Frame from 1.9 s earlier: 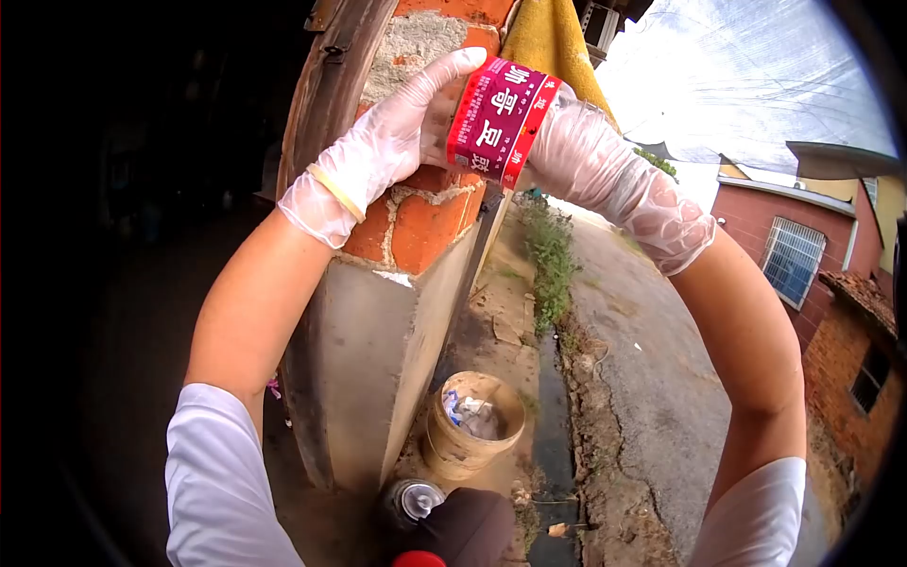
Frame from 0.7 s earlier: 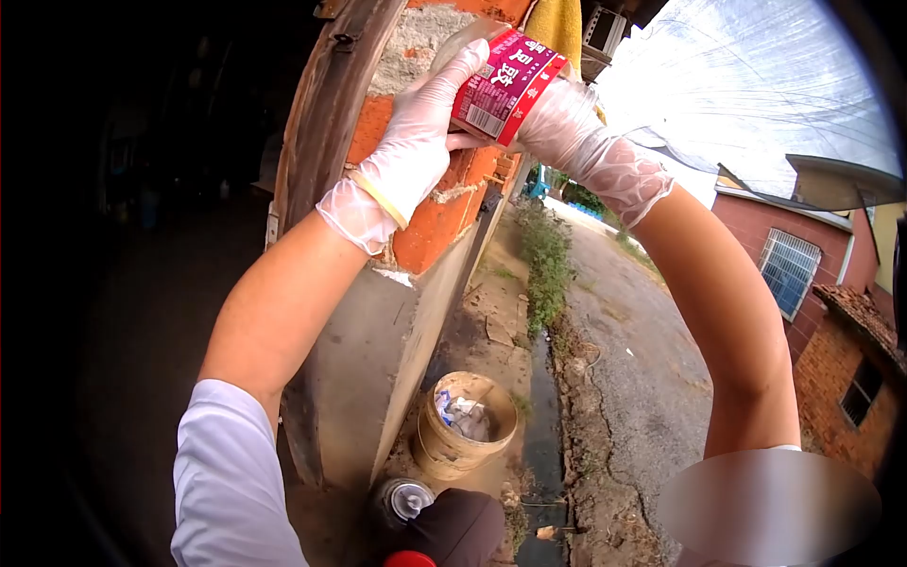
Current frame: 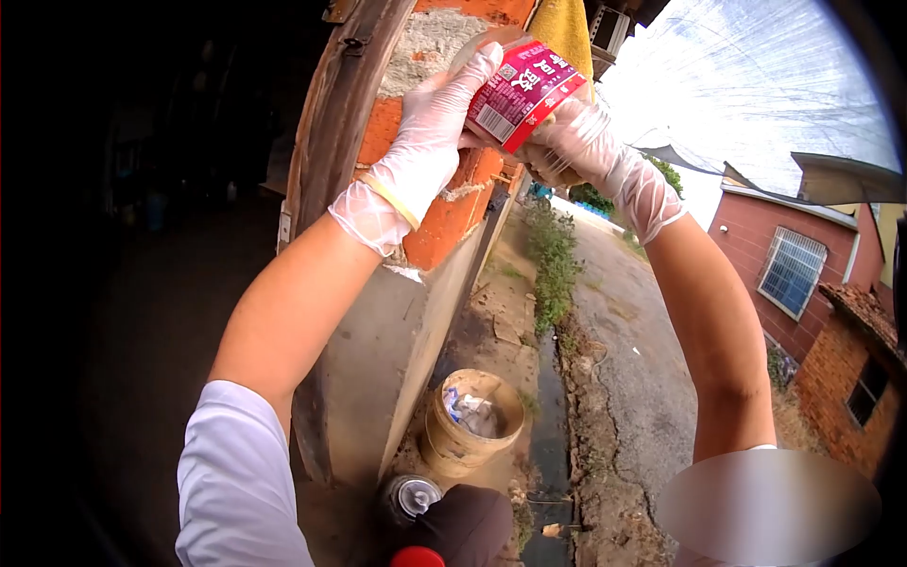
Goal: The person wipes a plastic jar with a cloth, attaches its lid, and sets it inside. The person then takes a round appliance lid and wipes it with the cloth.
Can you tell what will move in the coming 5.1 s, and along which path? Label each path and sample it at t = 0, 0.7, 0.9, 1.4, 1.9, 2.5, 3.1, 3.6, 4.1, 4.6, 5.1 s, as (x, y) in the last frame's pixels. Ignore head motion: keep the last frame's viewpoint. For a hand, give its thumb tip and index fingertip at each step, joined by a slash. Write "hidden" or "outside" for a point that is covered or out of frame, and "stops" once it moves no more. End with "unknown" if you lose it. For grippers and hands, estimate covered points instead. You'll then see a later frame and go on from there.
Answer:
clear plastic jar with red label: (522, 92) (510, 94) (513, 80) (530, 82) (513, 80) (524, 94) (528, 106) (542, 100) (542, 102) (540, 103) (517, 93)
beige and yellow striped cloth: (556, 153) (560, 157) (558, 138) (515, 106) (515, 105) (514, 130) (500, 103) (520, 130) (526, 117) (524, 118) (507, 118)
left hand: (494, 50)/(492, 69) (466, 39)/(473, 64) (460, 25)/(479, 45) (470, 31)/(470, 59) (509, 38)/(509, 45) (523, 62)/(515, 74) (556, 112)/(480, 85) (516, 87)/(501, 57) (520, 95)/(512, 69) (513, 86)/(505, 59) (477, 68)/(488, 65)
right hand: (514, 140)/(503, 123) (547, 147)/(522, 117) (575, 145)/(534, 100) (516, 152)/(516, 122) (498, 177)/(496, 123) (525, 136)/(517, 90) (496, 152)/(497, 126) (536, 128)/(522, 100) (525, 119)/(520, 81) (522, 147)/(511, 98) (514, 173)/(504, 122)

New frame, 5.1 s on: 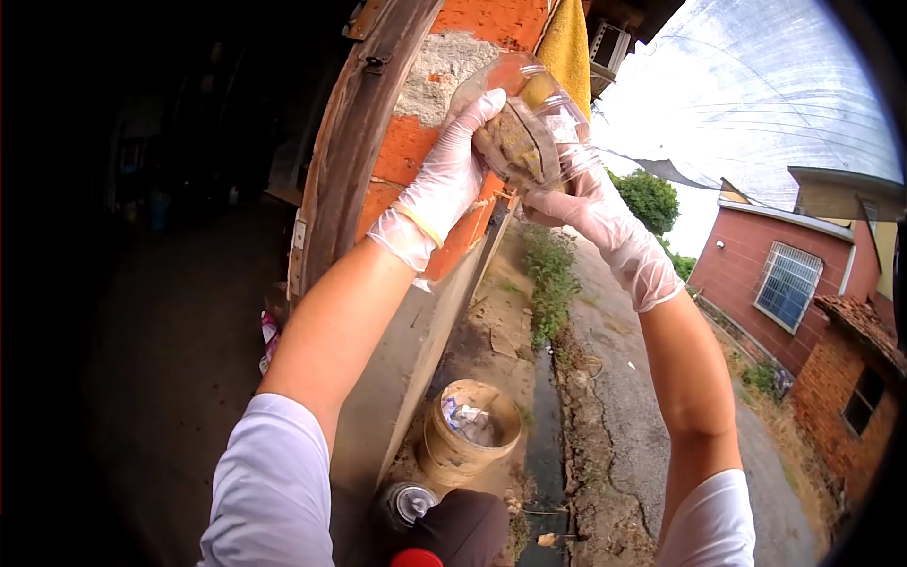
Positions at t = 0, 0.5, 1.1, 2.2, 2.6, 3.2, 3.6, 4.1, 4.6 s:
clear plastic jar with red label: (527, 120) (549, 132) (558, 135) (546, 157) (537, 170) (571, 178) (557, 171) (560, 181) (576, 193)
beige and yellow striped cloth: (519, 145) (545, 131) (524, 139) (512, 176) (528, 191) (554, 222) (546, 196) (533, 213) (556, 231)
left hand: (493, 98)/(501, 93) (519, 108)/(539, 103) (523, 119)/(538, 106) (520, 144)/(525, 128) (507, 149)/(516, 145) (540, 161)/(560, 159) (541, 144)/(548, 123) (554, 158)/(530, 153) (571, 180)/(545, 154)
right hand: (524, 194)/(515, 148) (540, 149)/(541, 108) (523, 183)/(500, 146) (519, 202)/(513, 195) (528, 227)/(510, 193) (537, 186)/(536, 176) (561, 140)/(547, 119) (515, 189)/(506, 173) (541, 194)/(542, 179)

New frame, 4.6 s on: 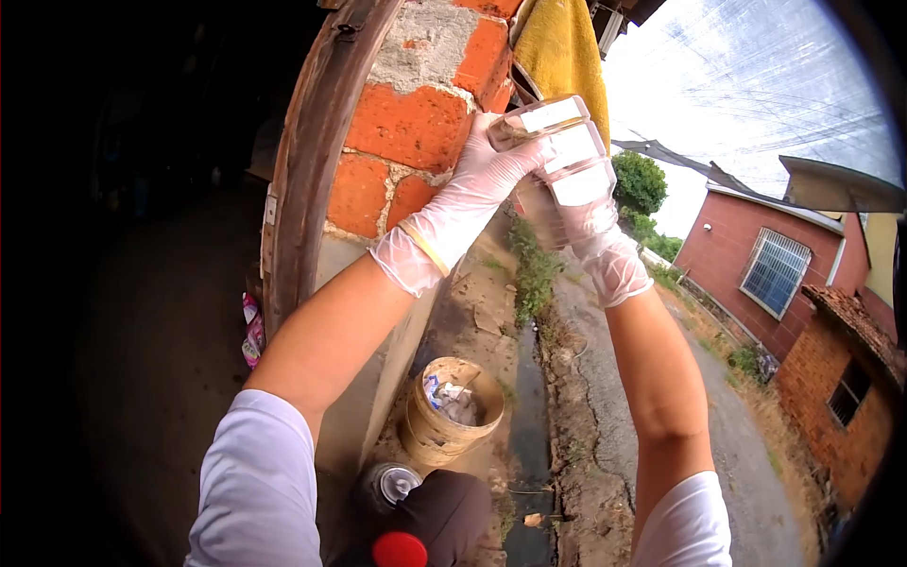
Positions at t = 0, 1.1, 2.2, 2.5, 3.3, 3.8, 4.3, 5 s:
clear plastic jar with red label: (557, 159) (545, 160) (512, 165) (521, 169) (503, 182) (513, 192) (513, 192) (494, 190)
beige and yellow striped cloth: (536, 198) (517, 213) (487, 136) (499, 128) (480, 228) (484, 233) (478, 227) (466, 225)
left hand: (552, 145)/(524, 119) (533, 146)/(533, 107) (506, 156)/(477, 100) (523, 148)/(486, 100) (475, 128)/(499, 102) (501, 133)/(512, 115) (491, 129)/(502, 113) (470, 116)/(496, 106)
right hand: (518, 159)/(520, 144) (543, 157)/(519, 141) (471, 175)/(498, 125) (516, 147)/(518, 121) (492, 164)/(513, 128) (499, 172)/(520, 146) (491, 189)/(502, 169) (456, 171)/(450, 149)

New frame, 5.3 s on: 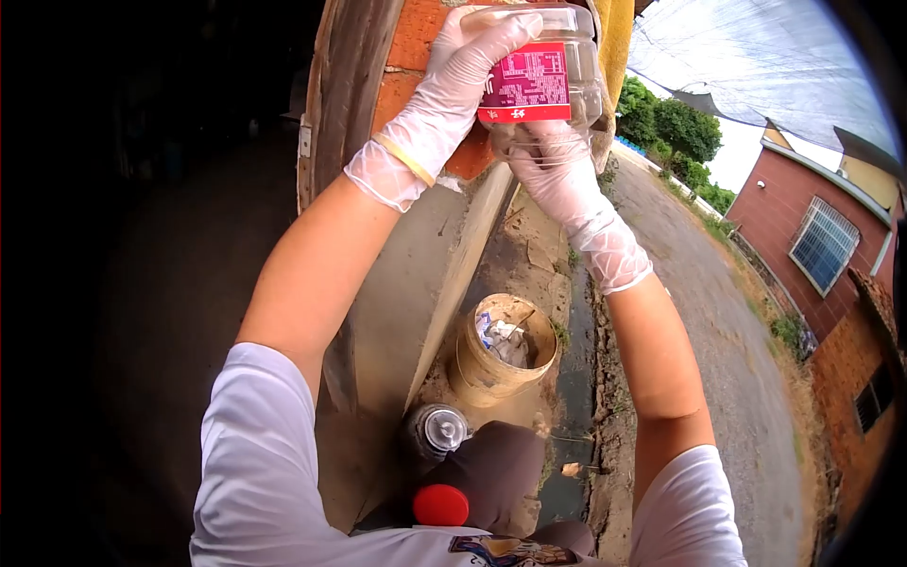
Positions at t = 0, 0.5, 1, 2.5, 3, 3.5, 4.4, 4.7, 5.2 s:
clear plastic jar with red label: (536, 79) (477, 20) (522, 31) (612, 70) (548, 112) (638, 62) outside (593, 14) (506, 86)
beige and yellow striped cloth: (527, 136) (578, 142) (635, 173) (690, 99) (661, 93) (621, 131) (702, 110) (600, 80) (585, 63)
left hand: (522, 26)/(529, 19) outside outside (522, 25)/(513, 12) (502, 87)/(542, 34) (612, 112)/outside outside outside (460, 29)/(483, 34)
right hand: (513, 144)/(501, 108) (584, 178)/(577, 146) (657, 206)/(636, 167) (655, 108)/(655, 85) (642, 129)/(652, 110) (597, 89)/(611, 44) (790, 120)/(747, 89) (543, 119)/(566, 24) (543, 90)/(563, 8)

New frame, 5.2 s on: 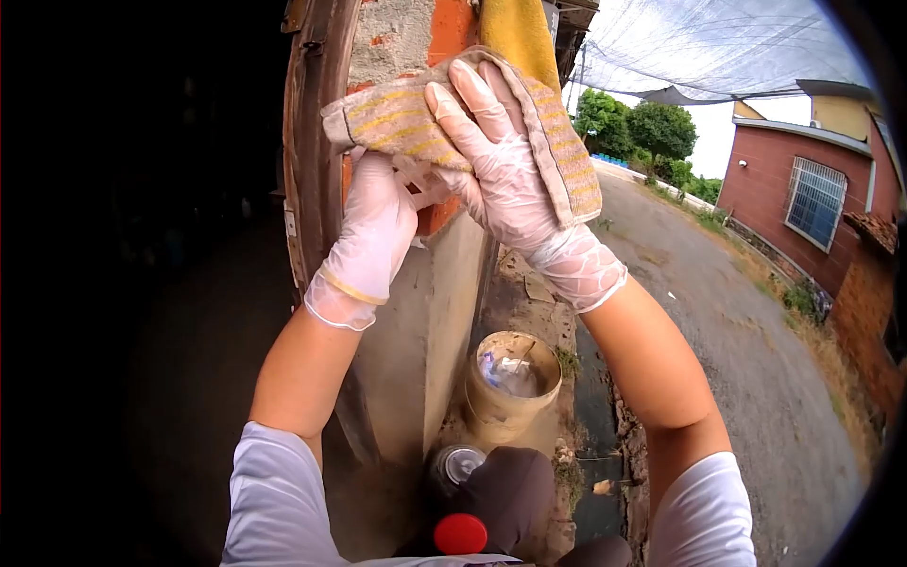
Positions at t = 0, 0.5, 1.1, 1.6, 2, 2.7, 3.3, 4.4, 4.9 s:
clear plastic jar with red label: (432, 159) (456, 151) (483, 161) (426, 139) (446, 155) (454, 159) (464, 137) (487, 189) (487, 198)
beige and yellow striped cloth: (468, 130) (562, 110) (579, 133) (563, 158) (514, 165) (552, 158) (474, 207) (612, 162) (588, 206)
left hand: (382, 125)/(406, 119) (405, 134)/(399, 137) (420, 125)/(448, 131) (352, 120)/(398, 139) (394, 138)/(407, 144) (387, 172)/(442, 171) (415, 181)/(404, 155) (445, 199)/(414, 149) (479, 231)/(418, 149)
right hand: (445, 162)/(435, 95) (593, 78)/(562, 74) (574, 78)/(515, 120) (588, 131)/(586, 151) (527, 179)/(510, 159) (514, 189)/(503, 166) (496, 240)/(492, 188) (622, 170)/(606, 151) (575, 218)/(585, 189)

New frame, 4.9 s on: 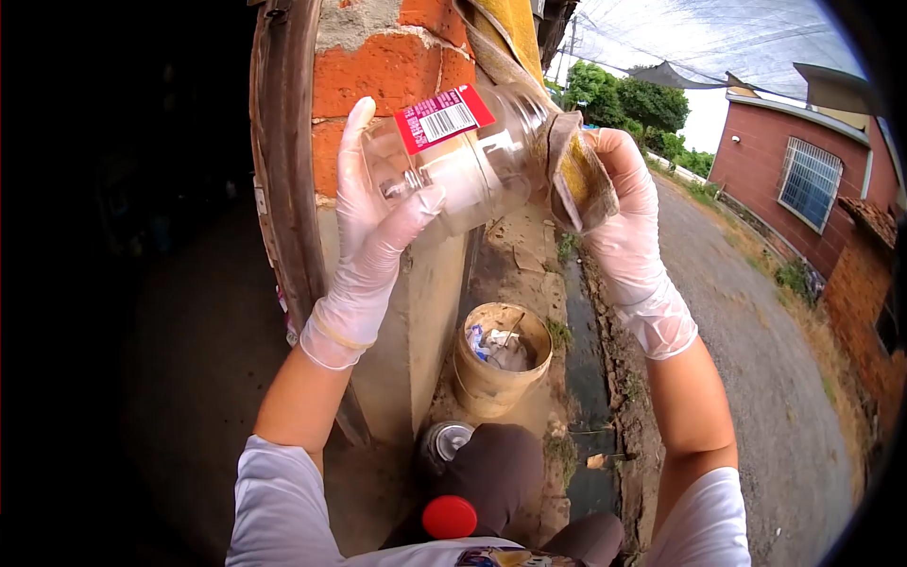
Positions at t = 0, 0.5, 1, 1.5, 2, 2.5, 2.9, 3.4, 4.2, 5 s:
clear plastic jar with red label: (456, 156) (465, 164) (471, 169) (468, 172) (439, 156) (437, 167) (442, 167) (496, 228) (513, 230) (484, 219)
beige and yellow striped cloth: (574, 164) (588, 120) (571, 174) (601, 148) (513, 197) (574, 166) (543, 189) (573, 152) (567, 173) (543, 197)
left hand: (444, 192)/(379, 108) (443, 179)/(394, 115) (459, 199)/(397, 111) (451, 199)/(394, 112) (426, 176)/(364, 108) (445, 196)/(369, 105) (481, 216)/(412, 106) (499, 259)/(463, 147) (527, 284)/(429, 130) (487, 240)/(443, 167)
right hand: (559, 177)/(570, 145) (547, 130)/(559, 98) (545, 188)/(558, 162) (586, 152)/(588, 125) (530, 236)/(531, 220) (619, 166)/(599, 157) (498, 244)/(502, 193) (556, 145)/(552, 128) (583, 194)/(565, 186) (525, 249)/(531, 207)

